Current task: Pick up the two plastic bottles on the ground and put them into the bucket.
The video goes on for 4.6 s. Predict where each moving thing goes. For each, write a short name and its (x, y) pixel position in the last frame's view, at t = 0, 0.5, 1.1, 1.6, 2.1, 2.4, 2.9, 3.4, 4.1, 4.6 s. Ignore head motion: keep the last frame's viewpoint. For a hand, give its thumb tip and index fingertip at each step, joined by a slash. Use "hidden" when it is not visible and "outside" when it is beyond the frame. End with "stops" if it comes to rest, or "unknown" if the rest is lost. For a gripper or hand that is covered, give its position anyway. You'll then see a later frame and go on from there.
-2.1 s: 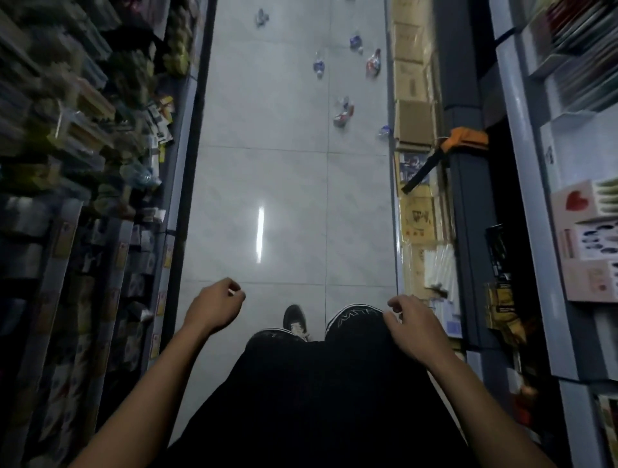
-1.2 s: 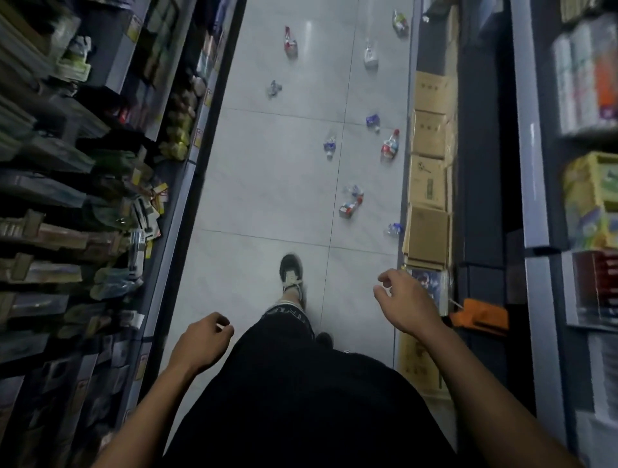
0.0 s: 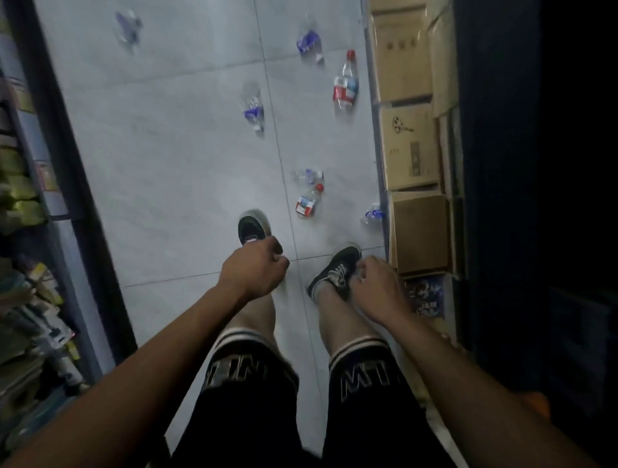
clear bottle with red cap and red label: (308, 202) (309, 200) (304, 218) (286, 219) (240, 195) (181, 273) (266, 462) outside outside outside
small crushed bottle with white cap and blue label: (373, 215) (374, 215) (351, 233) (360, 255) (399, 320) (328, 443) outside outside outside outside
left hand: (283, 256)/(279, 253) (315, 208)/(302, 198) (304, 227)/(297, 214) (282, 233)/(269, 211) (173, 243)/(201, 176) (74, 349)/(173, 242) outside outside outside outside
right hand: (354, 276)/(356, 269) (358, 214)/(379, 214) (339, 234)/(356, 231) (343, 268)/(369, 250) (361, 357)/(420, 326) outside outside outside outside outside

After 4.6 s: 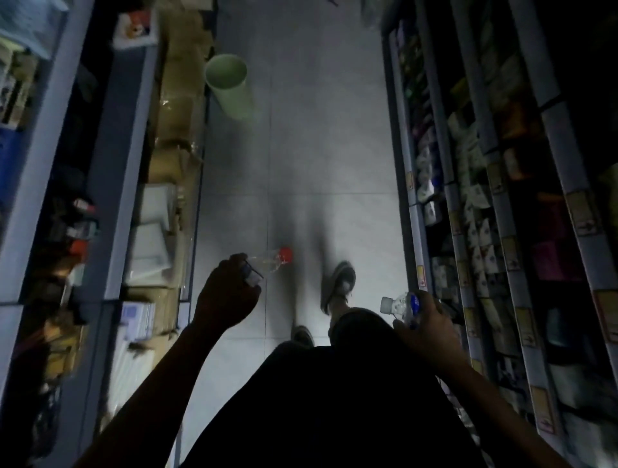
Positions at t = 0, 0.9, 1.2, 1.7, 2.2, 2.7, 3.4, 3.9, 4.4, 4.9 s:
clear bottle with red cap and red label: (261, 265) (252, 108) (250, 23) outside outside outside hidden hidden hidden hidden
small crushed bottle with white cap and blue label: (406, 307) (354, 49) (364, 16) outside outside outside hidden hidden hidden hidden
left hand: (256, 283)/(250, 261) (251, 114)/(239, 104) (249, 33)/(238, 22) outside outside outside (219, 14)/(220, 20) outside outside outside
right hand: (395, 323)/(410, 296) (351, 59)/(356, 40) (358, 21)/(363, 17) outside outside outside outside/(250, 7) outside outside outside

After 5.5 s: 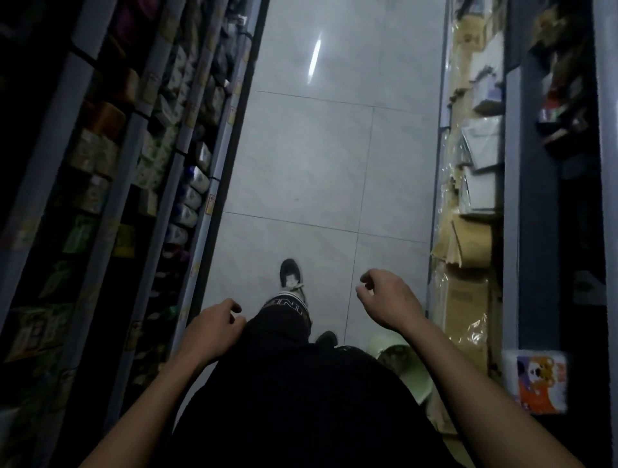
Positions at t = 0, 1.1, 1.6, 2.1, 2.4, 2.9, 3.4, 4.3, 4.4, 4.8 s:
left hand: (242, 309)/(240, 305) (330, 26)/(324, 34) outside outside outside outside outside outside outside outside
right hand: (358, 278)/(363, 273) (436, 62)/(436, 72) outside outside outside outside outside outside outside outside

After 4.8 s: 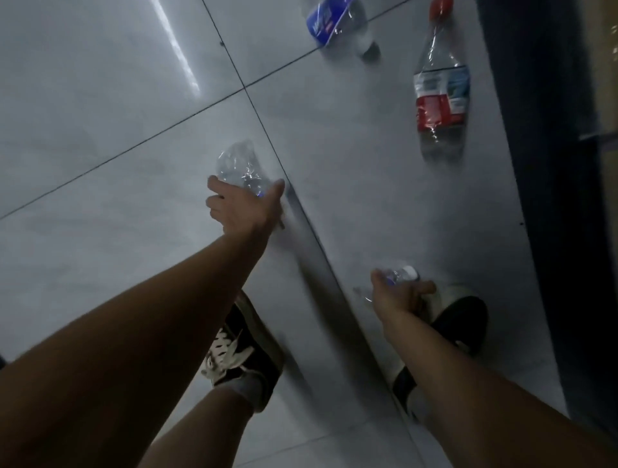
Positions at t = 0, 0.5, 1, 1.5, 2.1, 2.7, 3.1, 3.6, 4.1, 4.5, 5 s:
crumpled clear bottle with blue label: (244, 177) (239, 293) hidden hidden hidden hidden hidden hidden hidden outside outside
small crushed bottle with white cap and blue label: (391, 282) (402, 352) hidden hidden hidden hidden hidden hidden hidden outside outside
left hand: (283, 192)/(228, 186) (264, 340)/(206, 298) unknown
right hand: (374, 274)/(415, 288) (385, 383)/(396, 331) unknown

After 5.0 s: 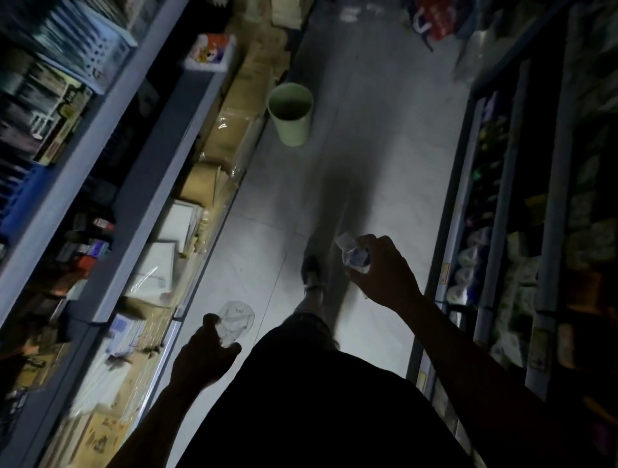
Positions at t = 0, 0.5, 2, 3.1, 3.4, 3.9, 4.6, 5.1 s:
crumpled clear bottle with blue label: (233, 322) (300, 134) (284, 63) hidden hidden hidden hidden hidden
small crushed bottle with white cap and blue label: (354, 254) (422, 168) (302, 53) hidden hidden hidden hidden hidden
left hand: (240, 338)/(221, 315) (305, 145)/(292, 126) (291, 57)/(271, 67) (354, 56)/(349, 66) (419, 86)/(413, 101) (465, 106)/(460, 120) (466, 143)/(462, 153) (403, 275)/(400, 283)
right hand: (347, 269)/(359, 243) (408, 178)/(422, 166) (305, 50)/(319, 55) (353, 7)/(352, 10) (378, 32)/(373, 38) (387, 58)/(378, 69) (359, 143)/(350, 155) (305, 208)/(299, 213)

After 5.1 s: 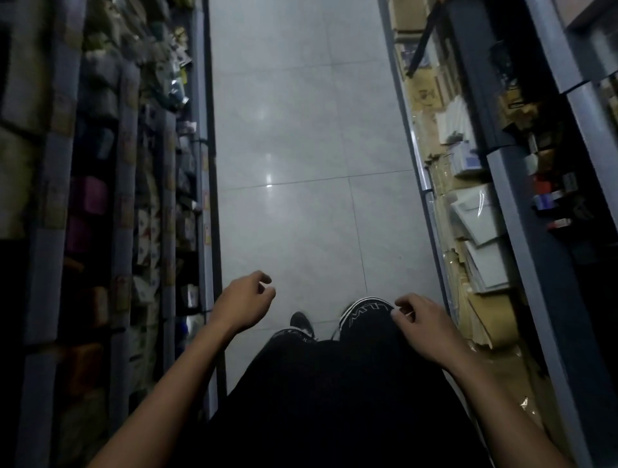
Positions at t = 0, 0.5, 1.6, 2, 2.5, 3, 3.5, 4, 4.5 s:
left hand: (272, 286)/(270, 280) (298, 144)/(294, 148) outside outside outside outside outside outside outside
right hand: (394, 310)/(396, 305) (406, 158)/(407, 161) outside outside outside outside outside outside outside

